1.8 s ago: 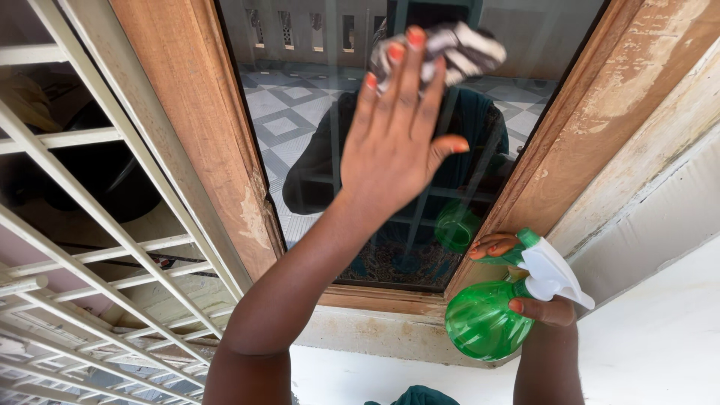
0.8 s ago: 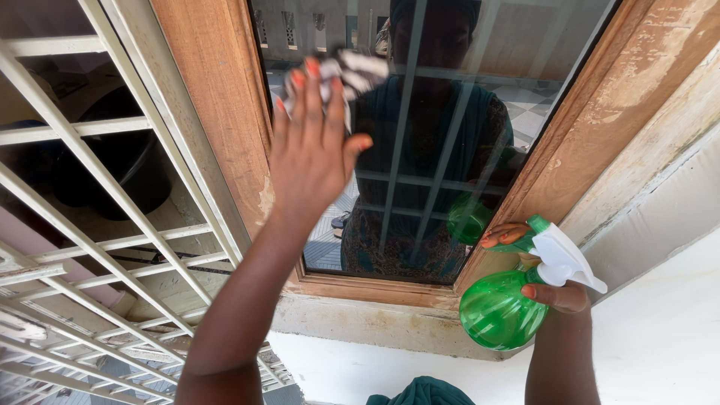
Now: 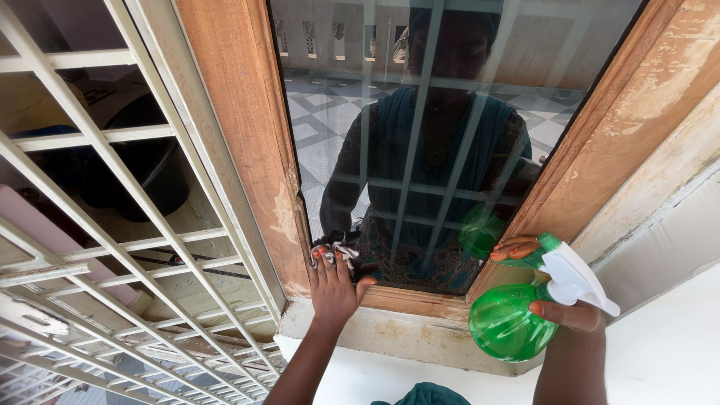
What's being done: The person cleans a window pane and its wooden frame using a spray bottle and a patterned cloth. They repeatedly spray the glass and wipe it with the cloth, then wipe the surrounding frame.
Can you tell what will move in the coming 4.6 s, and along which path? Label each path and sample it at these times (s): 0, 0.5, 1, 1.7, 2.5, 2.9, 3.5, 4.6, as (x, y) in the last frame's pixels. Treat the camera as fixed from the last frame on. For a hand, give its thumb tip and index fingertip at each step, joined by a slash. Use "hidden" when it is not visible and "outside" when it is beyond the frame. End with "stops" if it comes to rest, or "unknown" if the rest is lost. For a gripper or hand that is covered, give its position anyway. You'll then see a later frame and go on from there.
green spray bottle with white nozzle: (530, 304) (527, 308) (523, 304) (483, 291) (383, 263) (385, 318) (376, 328) (407, 291)
dark and white patterned cloth: (334, 258) (391, 256) (456, 268) (295, 43) (213, 48) (227, 58) (281, 200) (274, 11)
left hand: (372, 279)/(335, 248) (428, 286)/(395, 258) (470, 303)/(461, 263) (357, 96)/(303, 34) (243, 82)/(217, 17) (250, 105)/(232, 42) (298, 234)/(282, 196) (358, 55)/outside
right hand: (534, 309)/(527, 240) (532, 312)/(520, 245) (531, 308)/(517, 241) (477, 295)/(457, 239) (373, 263)/(371, 184) (372, 321)/(367, 243) (364, 325)/(358, 271) (410, 289)/(397, 243)

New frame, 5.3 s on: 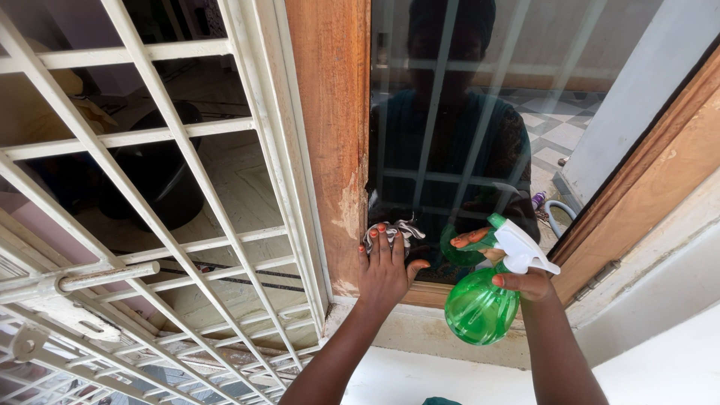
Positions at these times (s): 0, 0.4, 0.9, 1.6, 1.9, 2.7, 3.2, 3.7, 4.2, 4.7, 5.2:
dark and white patterned cloth: (391, 237) (407, 159) (431, 165) (466, 173) (483, 65) (400, 153) (387, 185) (366, 237) (352, 272) (348, 192) (342, 154)
left hand: (425, 267)/(395, 235) (449, 203)/(406, 153) unknown
right hand: (497, 285)/(476, 239) (501, 285)/(478, 240) (499, 282)/(476, 239) (488, 280)/(471, 232) (488, 281)/(468, 234) (493, 279)/(465, 239) (484, 277)/(462, 233) (482, 276)/(462, 230) (480, 274)/(462, 226) (484, 277)/(460, 234) (486, 280)/(463, 234)

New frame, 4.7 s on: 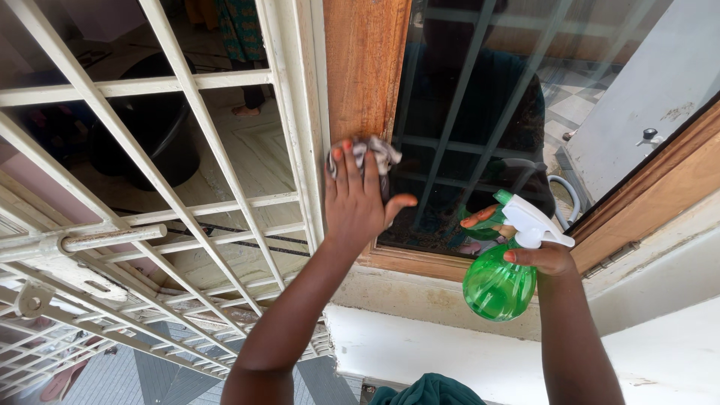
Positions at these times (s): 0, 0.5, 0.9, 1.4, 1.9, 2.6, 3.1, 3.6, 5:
green spray bottle with white nozzle: (511, 260) (511, 262) (513, 261) (516, 266) (526, 273) (568, 281) outside outside (630, 278)
dark and white patterned cloth: (363, 161) (362, 119) (360, 230) (375, 137) outside outside outside outside outside
left hand: (409, 205)/(366, 153) (417, 172)/(362, 115) (392, 251)/(366, 226) (423, 183)/(379, 129) (517, 40)/outside (564, 14)/outside outside outside outside
right hand: (507, 260)/(483, 212) (508, 263)/(486, 213) (509, 259)/(493, 205) (510, 262)/(489, 215) (519, 272)/(492, 226) (563, 279)/(534, 225) outside (707, 273)/outside (630, 268)/(633, 234)

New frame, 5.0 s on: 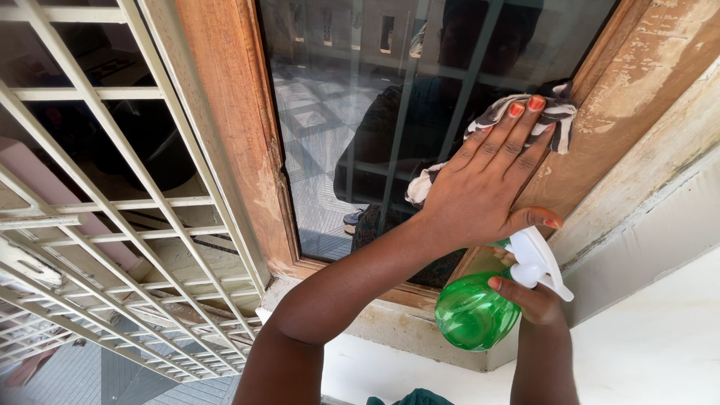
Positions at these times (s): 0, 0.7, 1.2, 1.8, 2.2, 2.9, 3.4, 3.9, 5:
dark and white patterned cloth: (509, 133) (293, 109) (412, 152) (351, 167) (307, 179) (422, 232) (314, 228) (390, 259) hidden
left hand: (557, 220)/(547, 128) (340, 151)/(305, 105) (437, 197)/(423, 152) (362, 189)/(363, 163) (335, 204)/(317, 178) (426, 252)/(439, 233) (344, 246)/(321, 223) (415, 294)/(396, 261) unknown
right hand: (496, 283)/(504, 252) (490, 285)/(502, 215) (493, 283)/(505, 219) (490, 286)/(502, 218) (487, 287)/(499, 218) (492, 293)/(505, 233) (493, 301)/(505, 245) (486, 301)/(497, 243) (515, 289)/(523, 234)

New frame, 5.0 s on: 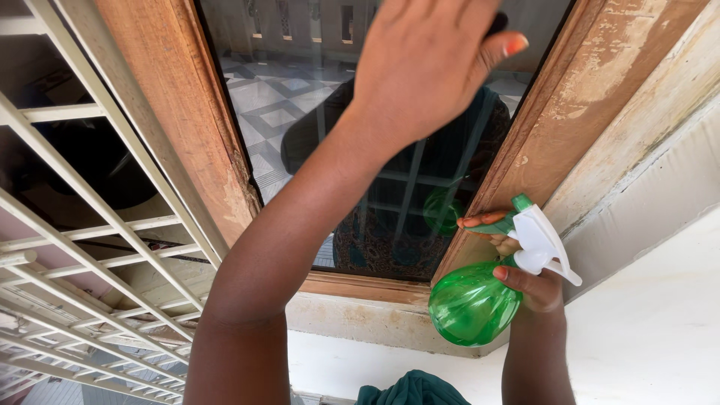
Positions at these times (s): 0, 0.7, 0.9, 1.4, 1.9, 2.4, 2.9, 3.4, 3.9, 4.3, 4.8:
green spray bottle with white nozzle: (496, 282) (503, 294) (503, 298) (499, 306) (498, 298) (498, 297) (493, 294) (485, 292) (488, 296) (484, 290) (485, 285)
dark and white patterned cloth: hidden (439, 238) (418, 264) (350, 106) (430, 245) (386, 269) (320, 163) (389, 251) (336, 207) (325, 199) (436, 247)
right hand: (501, 276)/(504, 219) (505, 287)/(514, 233) (502, 289)/(515, 221) (498, 295)/(510, 226) (494, 293)/(498, 237) (493, 291)/(503, 228) (489, 292)/(498, 229) (480, 292)/(486, 236) (482, 294)/(494, 235) (477, 292)/(481, 246) (476, 290)/(479, 240)

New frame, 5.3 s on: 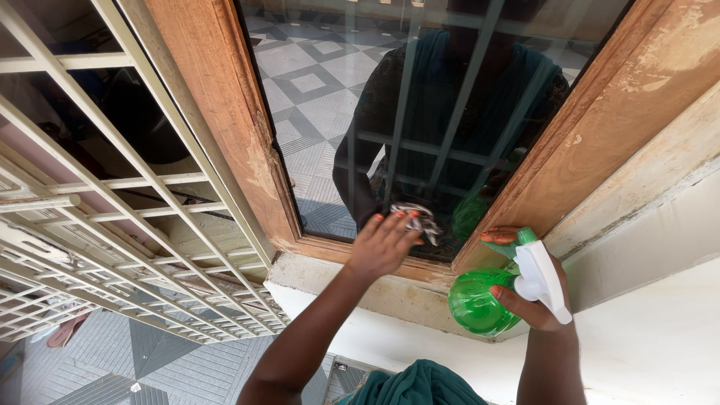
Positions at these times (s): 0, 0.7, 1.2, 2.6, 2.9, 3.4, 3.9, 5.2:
green spray bottle with white nozzle: (505, 288) (504, 292) (506, 295) (490, 300) (491, 302) (534, 326) (630, 330) (573, 312)
dark and white patterned cloth: (412, 222) (387, 170) (430, 271) (375, 262) (341, 254) (472, 232) hidden (557, 113)
left hand: (413, 244)/(418, 222) (389, 199)/(395, 176) (418, 285)/(427, 274) (372, 272)/(380, 264) (333, 262)/(350, 254) (433, 248)/(467, 235) (647, 33)/(639, 48) (597, 23)/(609, 8)
right hand: (495, 290)/(507, 236) (496, 292)/(514, 231) (494, 292)/(514, 233) (479, 292)/(507, 230) (478, 295)/(509, 234) (516, 315)/(552, 245) (618, 315)/(691, 232) (558, 290)/(613, 216)

